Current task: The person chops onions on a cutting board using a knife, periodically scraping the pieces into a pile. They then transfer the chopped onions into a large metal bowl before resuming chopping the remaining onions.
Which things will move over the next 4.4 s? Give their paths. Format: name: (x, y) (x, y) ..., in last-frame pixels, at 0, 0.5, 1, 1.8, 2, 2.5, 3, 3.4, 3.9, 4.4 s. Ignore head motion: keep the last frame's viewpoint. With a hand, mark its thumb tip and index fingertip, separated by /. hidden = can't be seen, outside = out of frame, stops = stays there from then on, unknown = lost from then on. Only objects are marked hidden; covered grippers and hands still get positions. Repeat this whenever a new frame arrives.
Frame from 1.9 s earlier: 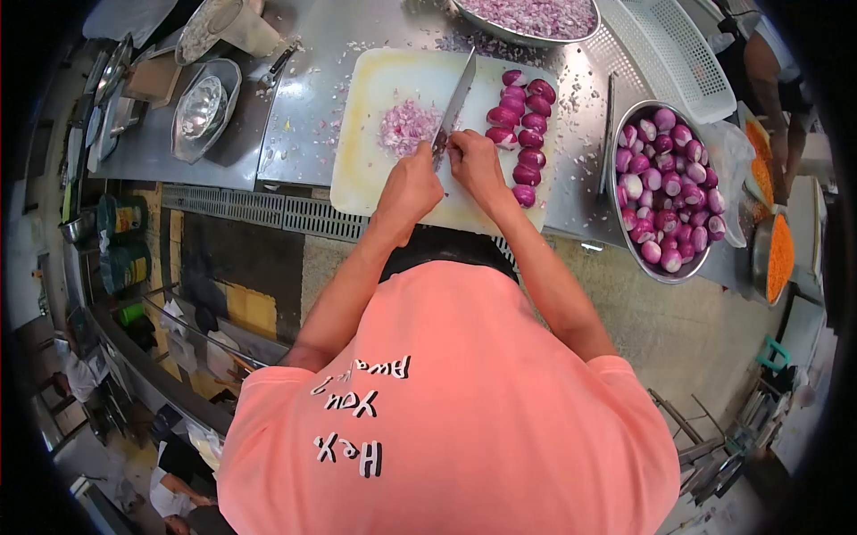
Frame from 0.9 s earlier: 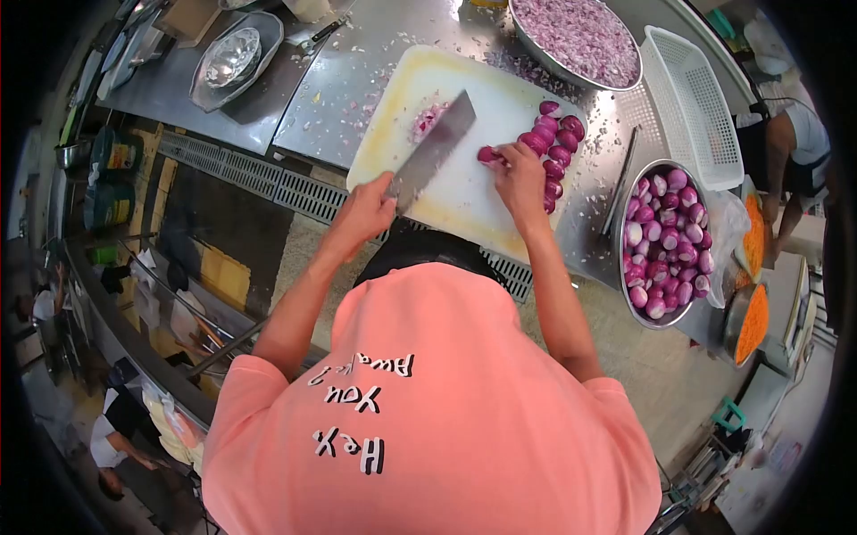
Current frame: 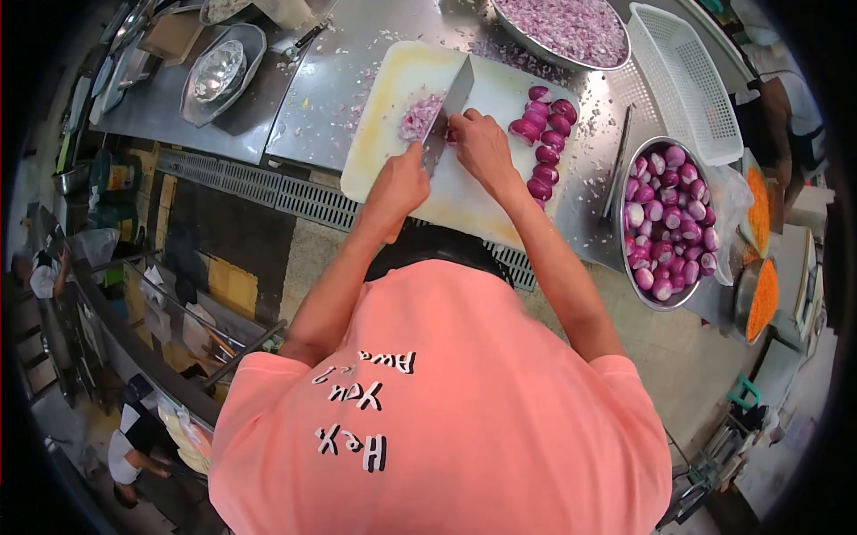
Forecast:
steel cleaver knife: (449, 110) (456, 110) (449, 102) (472, 113) (480, 108) (480, 109) (482, 106) (489, 101) (486, 104) (476, 96)
left hand: (420, 171)/(413, 161) (428, 165)/(423, 152) (418, 163)/(415, 147) (422, 176)/(425, 162) (422, 171)/(426, 156) (427, 167)/(433, 152) (432, 168)/(435, 152) (440, 165)/(440, 154) (443, 162)/(443, 148) (431, 160)/(433, 146)
right hand: (462, 132)/(457, 128) (466, 133)/(461, 127) (475, 130)/(470, 123) (476, 139)/(470, 132) (474, 139)/(468, 131) (472, 137)/(470, 132) (473, 137)/(472, 132) (476, 144)/(473, 138) (477, 138)/(475, 134) (474, 135)/(468, 130)

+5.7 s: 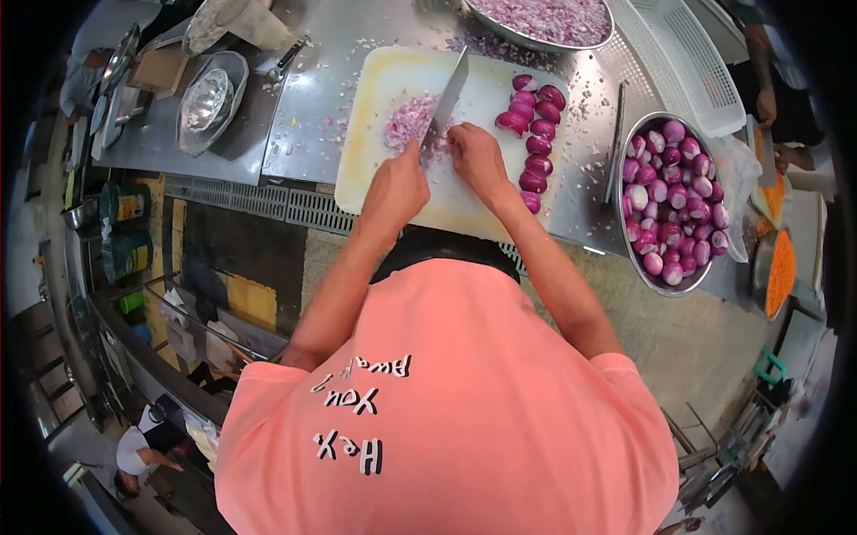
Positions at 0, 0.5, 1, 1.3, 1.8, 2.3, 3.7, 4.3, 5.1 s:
steel cleaver knife: (446, 102) (454, 100) (463, 97) (466, 92) (455, 115) (442, 116) (402, 127) (396, 117) (426, 111)
peeled red onion half: (512, 122) (512, 122) (512, 122) (512, 122) (512, 122) (512, 122) (512, 122) (503, 122) (446, 125)
pile of diced red onion: (411, 123) (411, 123) (411, 123) (411, 123) (411, 123) (411, 123) (397, 118) (392, 118) (407, 120)
left hand: (417, 167)/(413, 155) (426, 163)/(423, 150) (438, 156)/(434, 145) (447, 150)/(437, 139) (434, 174)/(426, 157) (415, 175)/(410, 160) (364, 183)/(364, 164) (368, 183)/(365, 159) (403, 172)/(397, 152)
right hand: (457, 142)/(453, 137) (461, 141)/(455, 135) (467, 138)/(463, 136) (499, 135)/(496, 132) (556, 207)/(561, 204) (574, 196)/(576, 193) (579, 192)/(579, 188) (509, 126)/(502, 111) (453, 121)/(446, 115)

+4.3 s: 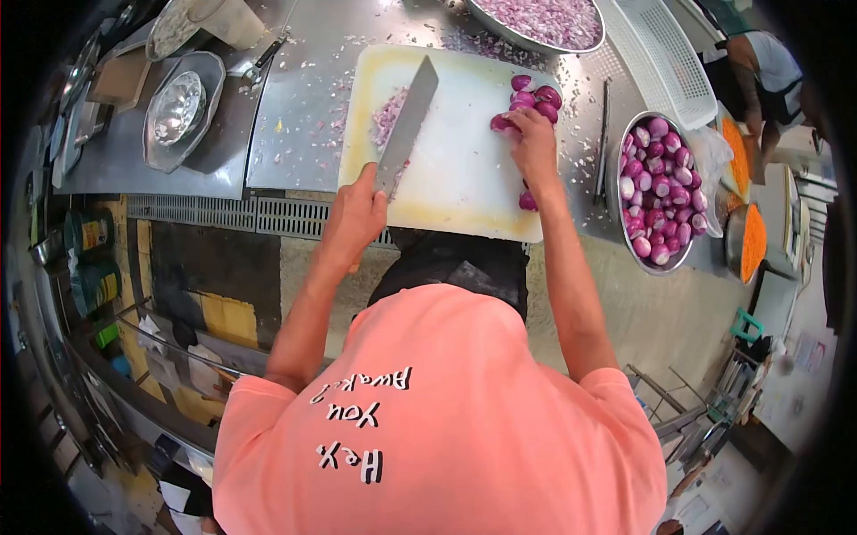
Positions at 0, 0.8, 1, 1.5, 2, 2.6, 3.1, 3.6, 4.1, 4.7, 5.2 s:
steel cleaver knife: (407, 120) (438, 113) (443, 111) (443, 107) (448, 95) (463, 108) (471, 106) stops
peeled red onion half: (505, 123) (451, 127) (452, 127) (453, 127) (459, 126) (455, 125) (459, 127) (463, 129) stops
left hand: (381, 190)/(373, 165) (417, 178)/(408, 156) (426, 176)/(417, 162) (424, 177)/(417, 161) (424, 158)/(417, 141) (417, 183)/(419, 155) (425, 174)/(428, 157) (429, 181)/(432, 160) (433, 175)/(435, 153) (425, 172)/(428, 152) (429, 168)/(431, 149)
right hand: (514, 127)/(507, 113) (461, 123)/(454, 117) (462, 124)/(454, 117) (462, 124)/(457, 116) (471, 122)/(465, 114) (470, 124)/(467, 118) (469, 126)/(469, 120) (473, 127)/(472, 121) (475, 127)/(476, 122) (474, 131)/(473, 127) (476, 134)/(471, 129)

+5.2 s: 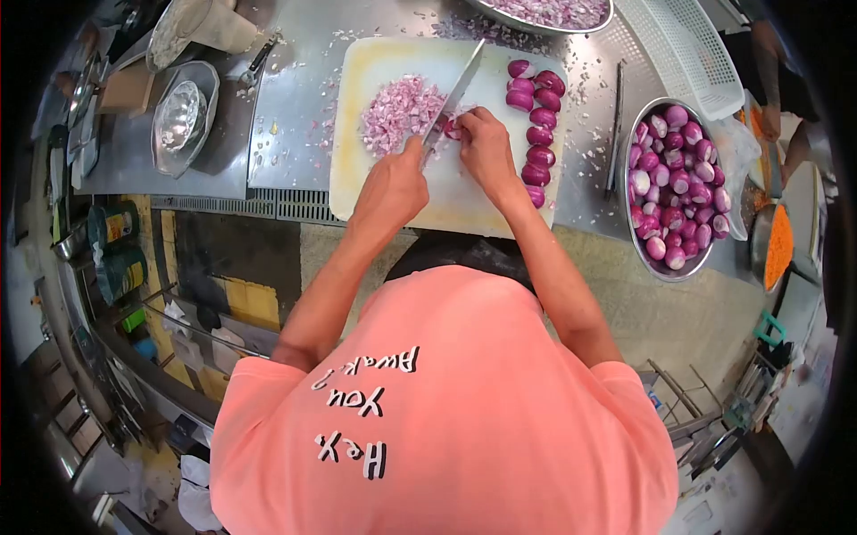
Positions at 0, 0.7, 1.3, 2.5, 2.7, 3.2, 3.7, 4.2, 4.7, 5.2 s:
steel cleaver knife: (454, 96) (467, 88) (464, 84) (459, 86) (462, 86) (468, 86) (472, 85) (478, 132) (450, 177) (427, 105)
peeled red onion half: (520, 100) (520, 100) (520, 100) (520, 100) (520, 100) (520, 100) (520, 100) (520, 100) (508, 104) (443, 124)
left hand: (411, 168)/(413, 148) (430, 160)/(428, 142) (435, 150)/(430, 133) (428, 158)/(425, 138) (431, 154)/(428, 138) (440, 152)/(434, 139) (446, 152)/(440, 137) (442, 199)/(438, 181) (397, 229)/(397, 212) (396, 176)/(391, 159)
right hand: (466, 127)/(461, 123) (466, 131)/(462, 125) (464, 131)/(460, 127) (463, 137)/(458, 131) (464, 136)/(460, 131) (468, 136)/(465, 131) (472, 137)/(468, 132) (537, 104)/(536, 96) (516, 105)/(515, 92) (452, 125)/(445, 113)

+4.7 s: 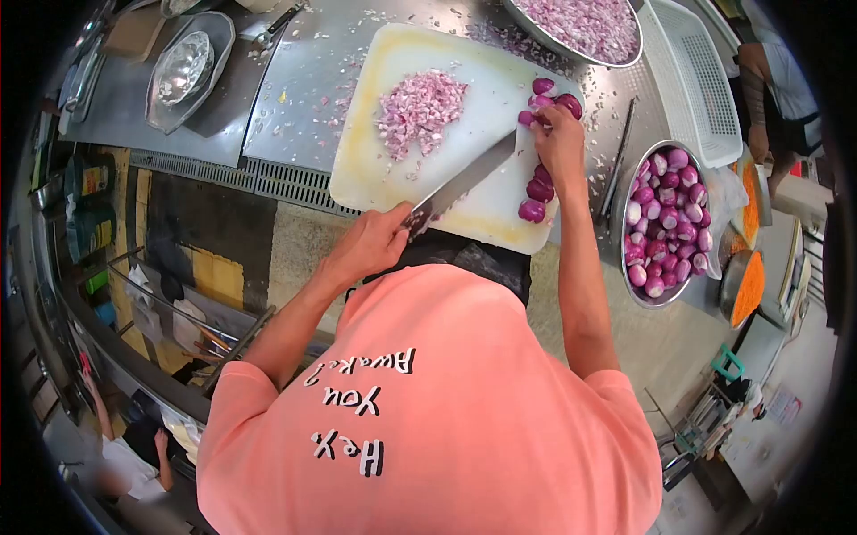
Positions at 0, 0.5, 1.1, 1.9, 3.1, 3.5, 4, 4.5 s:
steel cleaver knife: (463, 179) (457, 104) (457, 107) (469, 97) (490, 114) (495, 108) (495, 91) (499, 90)
peeled red onion half: (529, 119) (465, 125) (465, 125) (469, 129) stops
left hand: (401, 223)/(404, 206) (411, 169)/(408, 151) (424, 167)/(417, 156) (429, 161)/(425, 145) (421, 177)/(428, 157) (434, 166)/(439, 150) (432, 157)/(435, 144) (448, 156)/(448, 134)
right hand: (535, 121)/(536, 109) (472, 128)/(468, 115) (478, 126)/(469, 113) (477, 128)/(475, 119) (481, 131)/(481, 124) stops

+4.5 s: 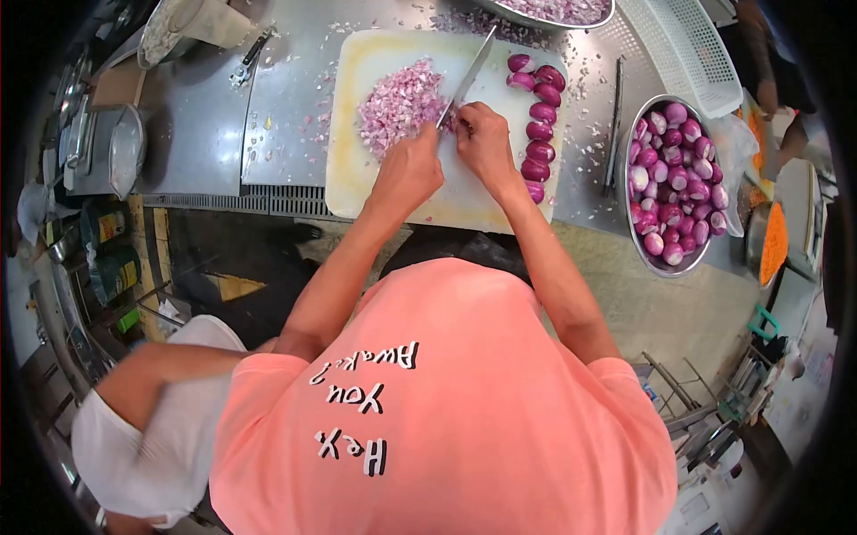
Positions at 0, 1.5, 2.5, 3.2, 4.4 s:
steel cleaver knife: (467, 76) (464, 77) (407, 102) (428, 101) (439, 95)
peeled red onion half: (534, 191) (534, 191) (468, 174) (423, 144) (437, 146)
pile of diced red onion: (400, 106) (400, 106) (380, 102) (396, 108) (396, 108)
left hand: (429, 152)/(426, 131) (433, 148)/(428, 134) (382, 162)/(377, 151) (402, 168)/(395, 156) (418, 171)/(409, 156)
right hand: (462, 122)/(459, 117) (464, 127)/(460, 121) (481, 182)/(484, 168) (448, 142)/(439, 128) (448, 143)/(444, 132)

